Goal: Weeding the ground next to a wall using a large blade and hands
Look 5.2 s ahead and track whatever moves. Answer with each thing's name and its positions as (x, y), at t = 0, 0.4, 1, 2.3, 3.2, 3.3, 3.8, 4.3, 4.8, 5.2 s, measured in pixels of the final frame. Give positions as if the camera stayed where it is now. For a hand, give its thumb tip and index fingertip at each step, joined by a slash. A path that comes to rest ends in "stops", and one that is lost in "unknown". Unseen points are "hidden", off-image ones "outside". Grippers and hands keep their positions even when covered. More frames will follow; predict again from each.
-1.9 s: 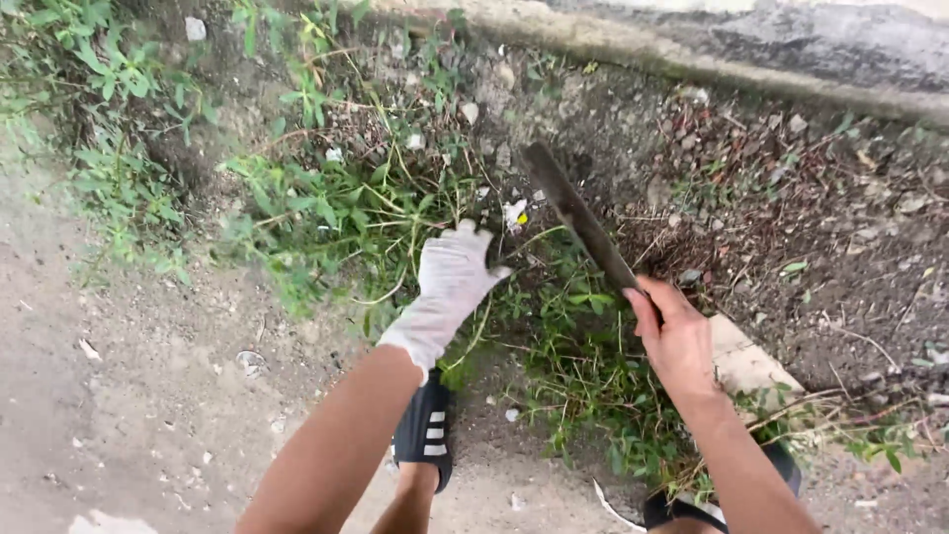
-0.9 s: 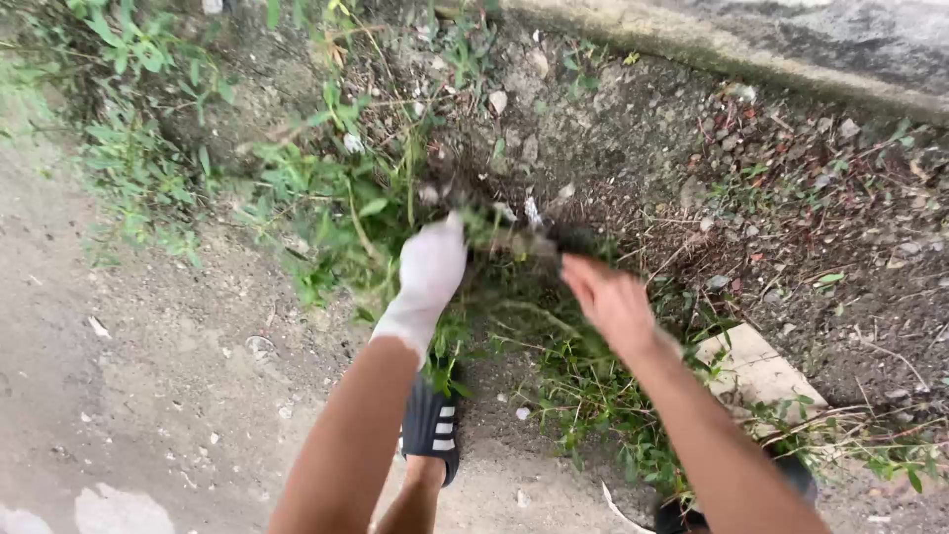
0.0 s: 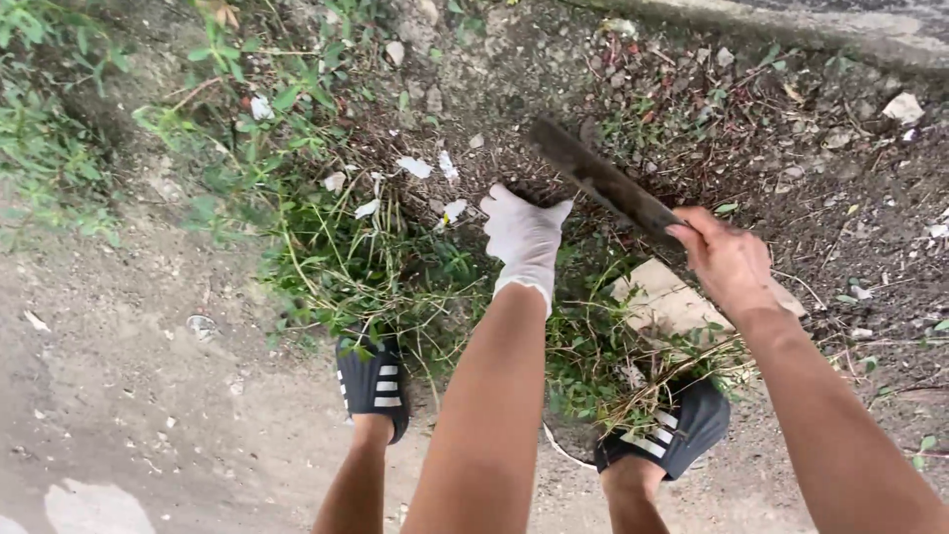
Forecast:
large metal blade with wooden handle: (630, 199) (600, 234) (605, 254) (578, 238) (478, 258) (487, 290) (549, 404) (97, 419) outside outside
bunch of long-stemmed green weeds: (363, 260) (363, 260) (363, 260) (363, 260) (361, 277) (360, 282) (380, 303) stops
left hand: (569, 202)/(503, 193) (514, 221)/(505, 210) (512, 320)/(502, 273) (469, 235)/(441, 195) (413, 269)/(422, 269) (416, 302)/(423, 294) (434, 376)/(387, 318) (126, 399)/(32, 344) outside (16, 491)/outside
right hand: (678, 228)/(671, 216) (649, 273)/(636, 260) (659, 308)/(658, 294) (612, 285)/(615, 276) (513, 299)/(518, 291) (526, 332)/(531, 323) (567, 505)/(582, 456) outside/(185, 463) outside outside

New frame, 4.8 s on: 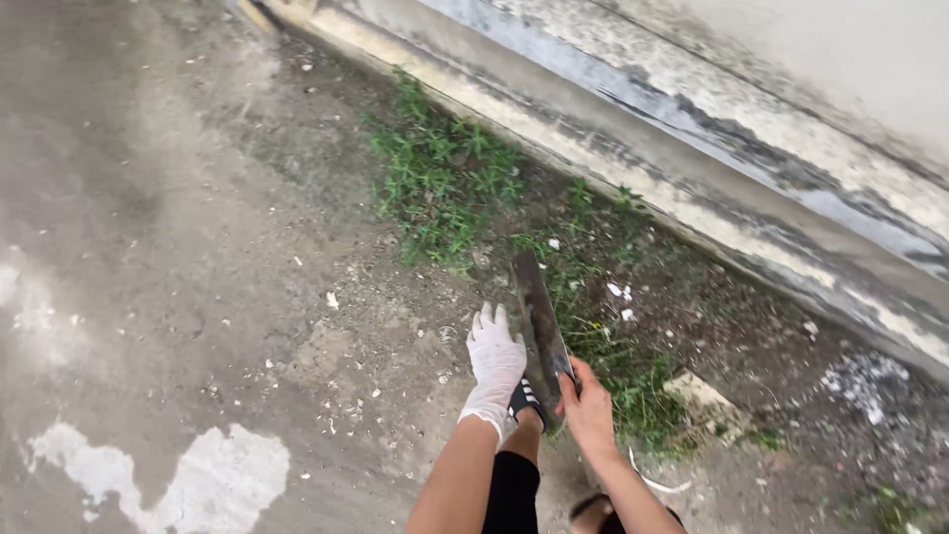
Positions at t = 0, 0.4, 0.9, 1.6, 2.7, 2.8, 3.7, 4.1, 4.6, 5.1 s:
large metal blade with wooden handle: (546, 334) (629, 367) (665, 378) (701, 374) (650, 307) (658, 314) (701, 367) (693, 331) (624, 317) (617, 269)
left hand: (518, 338)/(501, 306) (577, 352)/(569, 320) (629, 363)/(625, 335) (643, 325)/(638, 296) (726, 387)/(754, 357) (728, 432)/(771, 408) (683, 305)/(707, 284) (685, 295)/(692, 284) (613, 257)/(629, 238) (585, 233)/(578, 230)
right hand: (565, 380)/(566, 362) (628, 406)/(630, 393) (663, 412)/(665, 402) (691, 398)/(691, 392) (663, 356)/(657, 339) (655, 340)/(662, 324) (686, 382)/(681, 384) (678, 352)/(673, 356) (622, 343)/(619, 347) (614, 297)/(612, 301)

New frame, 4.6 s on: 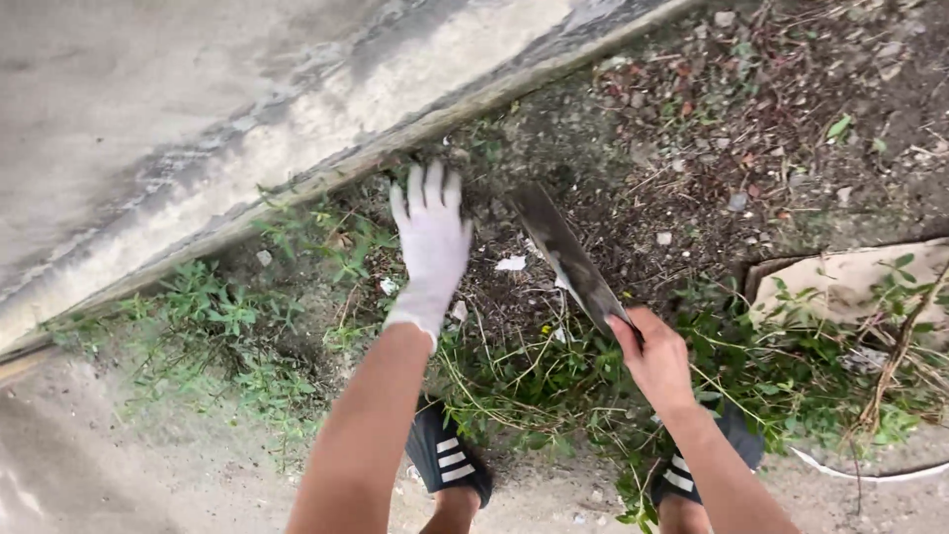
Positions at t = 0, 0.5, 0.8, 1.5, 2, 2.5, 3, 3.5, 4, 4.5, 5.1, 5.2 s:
large metal blade with wooden handle: (581, 277) (495, 234) (520, 297) (498, 245) (470, 230) (508, 292) (428, 229) (512, 351) (486, 259) (501, 291) (517, 329) (540, 329)
bunch of long-stemmed green weeds: (541, 378) (541, 378) (541, 378) (541, 378) (541, 378) (541, 378) (541, 378) (540, 397) (515, 385) (515, 385) (518, 400) (520, 402)
left hand: (472, 224)/(455, 182) (428, 218)/(421, 222) (426, 285)/(420, 264) (438, 247)/(388, 210) (424, 244)/(414, 229) (427, 293)/(419, 262) (362, 228)/(358, 235) (460, 383)/(451, 390) (439, 272)/(426, 268) (439, 319)/(400, 316) (468, 368)/(466, 362) (476, 375)/(468, 368)
right hand: (611, 324)/(617, 328) (529, 277)/(534, 281) (548, 341)/(554, 340) (532, 286)/(542, 287) (505, 257)/(510, 253) (546, 330)/(555, 333) (465, 249)/(469, 245) (549, 359)/(555, 356) (523, 282)/(531, 283) (537, 310)/(546, 308) (552, 337)/(563, 339) (577, 338)/(586, 338)

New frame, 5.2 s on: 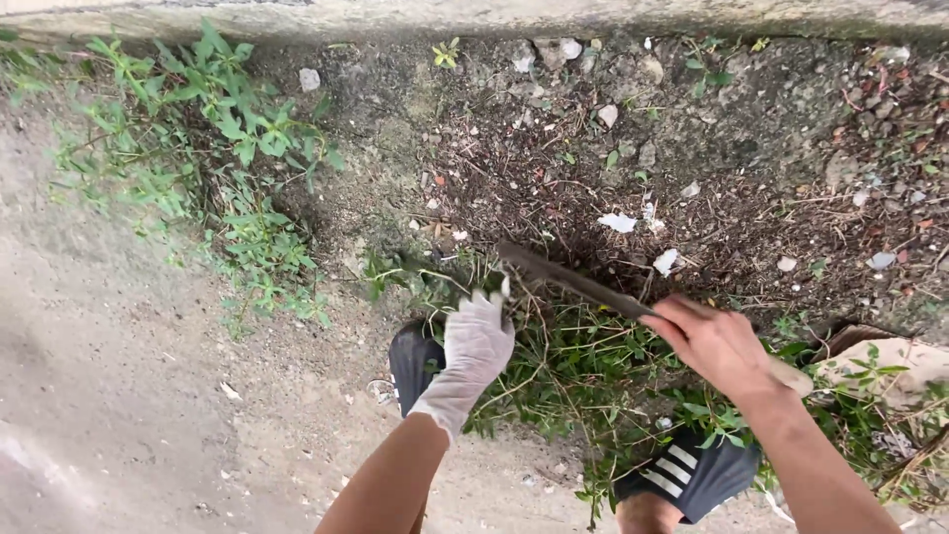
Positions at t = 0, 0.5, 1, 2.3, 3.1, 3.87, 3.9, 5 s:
large metal blade with wooden handle: (608, 297) (608, 231) (611, 365) (667, 392) (721, 376) (705, 393) (724, 402) (767, 475)
bunch of long-stemmed green weeds: (564, 363) (599, 373) (578, 413) (585, 430) (586, 418) (567, 418) (573, 419) (598, 405)
left hand: (501, 315)/(492, 304) (555, 269)/(477, 258) (534, 367)/(516, 350) (556, 378)/(551, 393) (614, 361)/(613, 364) (616, 380)/(605, 377) (639, 381)/(621, 376) (626, 423)/(629, 352)
right hand: (651, 321)/(655, 325) (652, 268)/(653, 265) (697, 381)/(647, 366) (751, 402)/(693, 394) (772, 402)/(777, 382) (738, 417)/(752, 417) (762, 426)/(771, 425) outside

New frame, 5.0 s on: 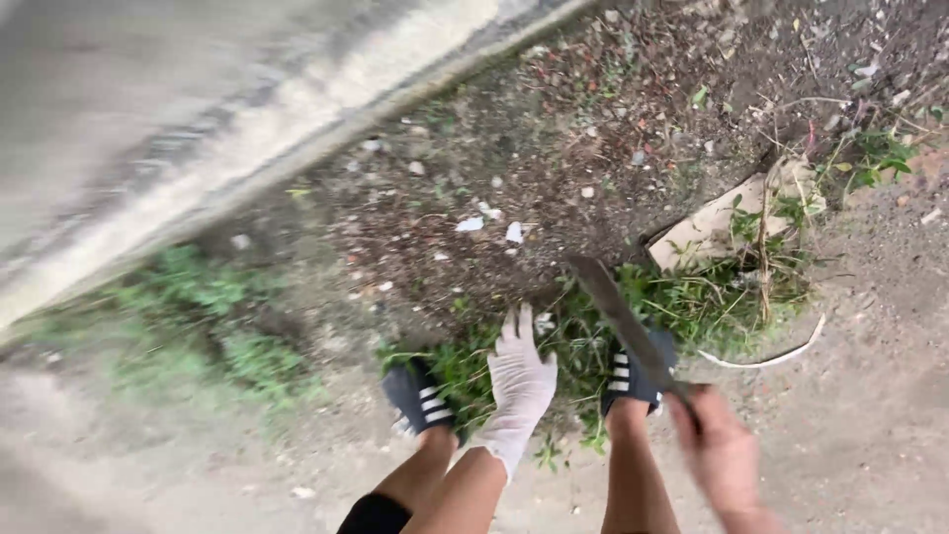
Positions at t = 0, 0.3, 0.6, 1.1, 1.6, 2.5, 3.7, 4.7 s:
large metal blade with wooden handle: (635, 338) outside outside outside outside (387, 467) (367, 228) (368, 261)
left hand: (553, 356)/(525, 306) (475, 429)/(428, 379) (473, 469)/(411, 420) outside outside (262, 466)/(256, 428) (305, 182)/(317, 182) (321, 255)/(323, 251)
right hand: (671, 409)/(675, 393) outside outside outside outside (407, 530)/(415, 510) (399, 274)/(396, 260) (386, 295)/(389, 285)

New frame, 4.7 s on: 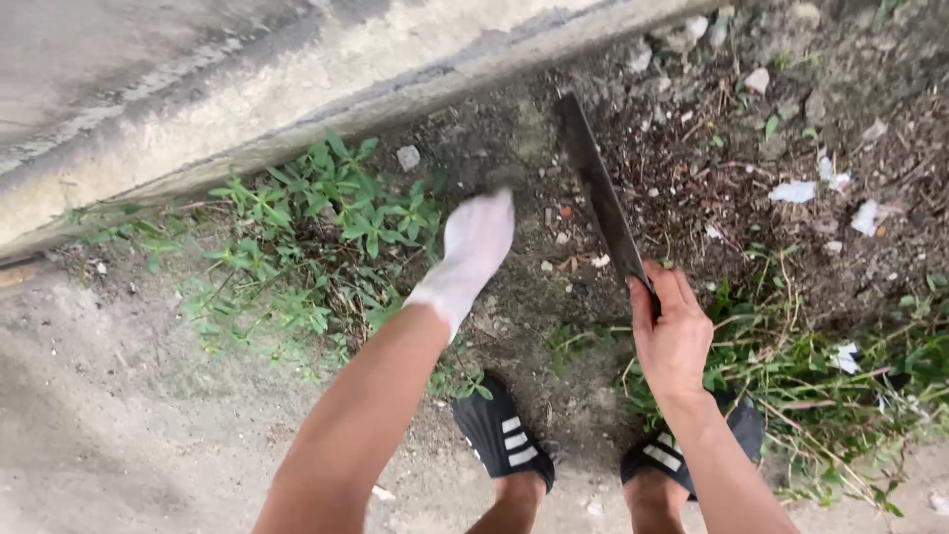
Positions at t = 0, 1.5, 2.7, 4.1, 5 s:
large metal blade with wooden handle: (612, 223) (432, 231) (320, 182) (418, 246) (383, 235)
bushy clump of leafy weeds: (304, 245) (314, 294) (327, 310) (370, 332) (398, 326)
left hand: (508, 201)/(508, 197) (344, 220)/(297, 178) (313, 205)/(313, 189) (380, 316)/(348, 310) (372, 266)/(381, 266)
right hand: (634, 278)/(640, 265) (482, 263)/(476, 251) (361, 193)/(359, 179) (459, 261)/(458, 247) (429, 241)/(425, 233)

